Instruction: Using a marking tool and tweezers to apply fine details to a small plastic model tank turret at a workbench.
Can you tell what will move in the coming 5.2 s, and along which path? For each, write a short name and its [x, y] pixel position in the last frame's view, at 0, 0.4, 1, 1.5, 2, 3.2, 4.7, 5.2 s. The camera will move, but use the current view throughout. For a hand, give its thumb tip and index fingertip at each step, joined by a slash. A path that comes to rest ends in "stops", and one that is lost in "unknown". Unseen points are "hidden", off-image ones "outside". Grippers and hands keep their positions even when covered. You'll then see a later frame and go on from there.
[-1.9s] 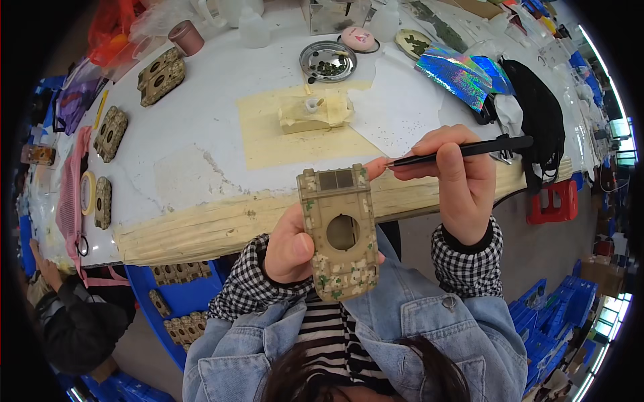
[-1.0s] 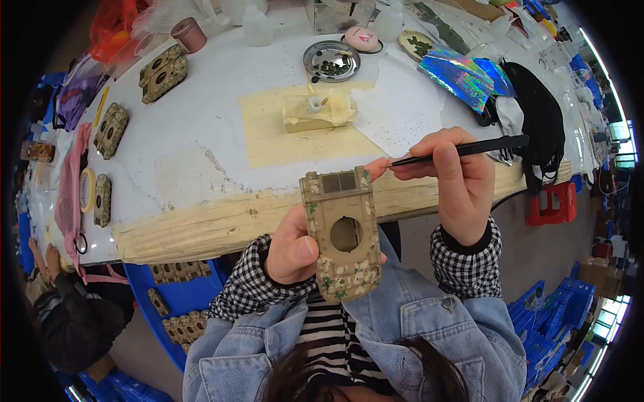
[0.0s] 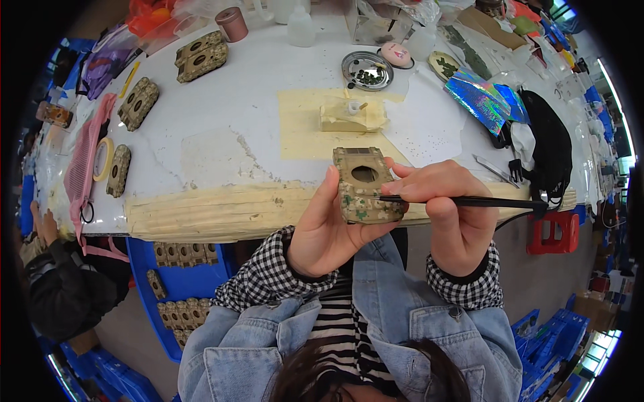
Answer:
black tweezers: [461, 201] [454, 205] [453, 209] [451, 211] [449, 214] [453, 212] hidden [447, 210]
right hand: [423, 203]/[409, 189] [408, 208]/[401, 191] [400, 212]/[400, 192] [401, 216]/[401, 193] [397, 219]/[399, 193] [405, 213]/[403, 193] unknown

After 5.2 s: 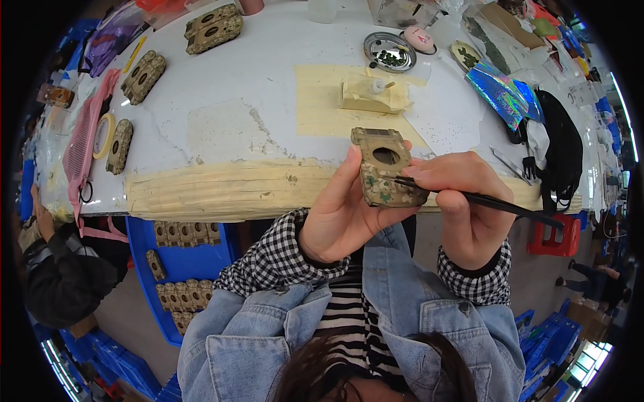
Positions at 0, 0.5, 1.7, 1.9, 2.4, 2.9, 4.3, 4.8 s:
black tweezers: [477, 199] hidden [453, 116] [429, 106] [459, 115] [456, 154] [454, 150] [475, 140]
thin wooden glue applicator stick: [371, 76] [371, 76] [371, 76] [371, 76] [402, 81] [403, 151] [397, 147] [413, 127]

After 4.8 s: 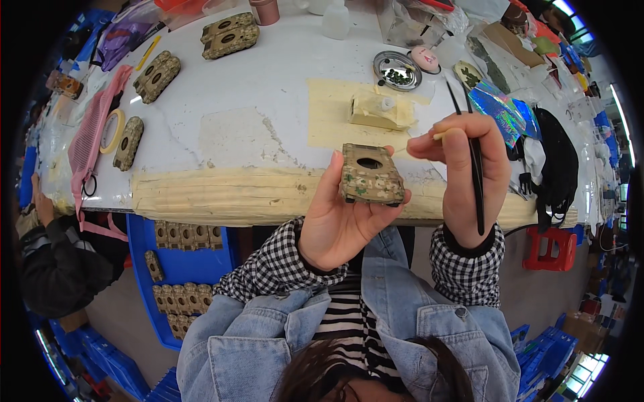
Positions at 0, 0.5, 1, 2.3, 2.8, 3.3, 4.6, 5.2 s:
camouflage model tank hull: [371, 174] [368, 180] [402, 194] hidden [419, 187] [406, 183] [397, 185] [397, 185]
black tweezers: [474, 156] [446, 119] [495, 174] [482, 156] [487, 154] [509, 176] [496, 185] [496, 185]
thin wooden glue applicator stick: [419, 144] [383, 94] stops
left hand: [330, 155]/[388, 149] [328, 158]/[386, 151] [376, 162]/[417, 156] unknown
right hand: [448, 129]/[440, 128] [429, 96]/[428, 83] [482, 170]/[473, 163] [471, 156]/[468, 161] [478, 152]/[474, 160] [498, 176]/[486, 174] [460, 186]/[455, 180] [461, 186]/[458, 179]

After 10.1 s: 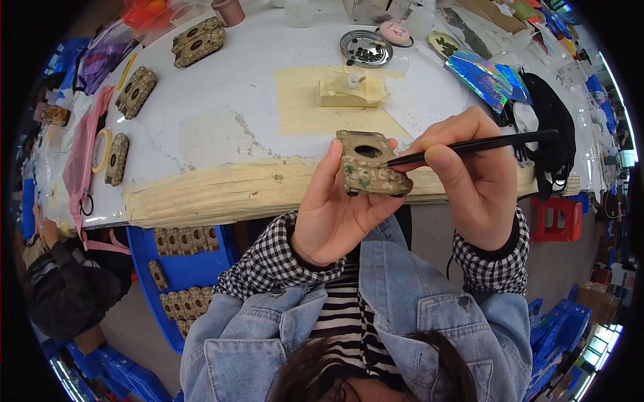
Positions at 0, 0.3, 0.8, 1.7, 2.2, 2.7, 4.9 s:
camouflage model tank hull: hidden [371, 163] [367, 163] [349, 155] [339, 151] [348, 156] hidden
black tweezers: [471, 146] [470, 145] [484, 135] [398, 91] [422, 92] [441, 164] [444, 168]
right hand: [431, 152]/[426, 147] [431, 152]/[426, 147] [458, 135]/[446, 119] [370, 82]/[375, 73] [394, 74]/[391, 51] [396, 165]/[385, 142] [394, 165]/[383, 147]

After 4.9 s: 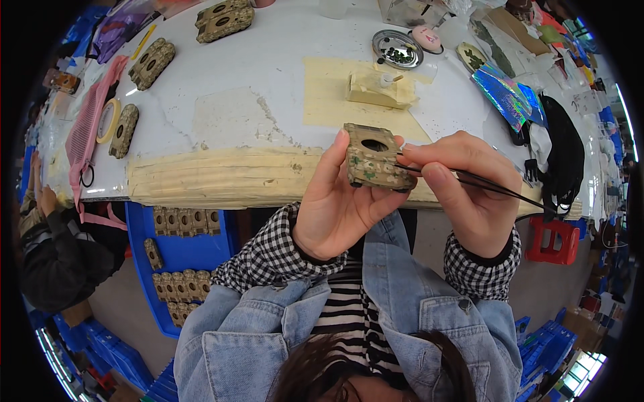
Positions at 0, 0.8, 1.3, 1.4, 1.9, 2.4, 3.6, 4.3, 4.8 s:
camouflage model tank hull: hidden [376, 155] [376, 156] [376, 156] [376, 156] [367, 150] [362, 145] stops
black tweezers: [473, 180] [473, 177] [473, 177] [473, 177] [472, 177] [476, 118] [469, 138] [461, 138] [459, 137]
thin wooden glue applicator stick: [395, 79] [395, 79] [395, 79] [395, 79] [395, 79] [395, 79] [417, 125] [409, 129] [407, 127]

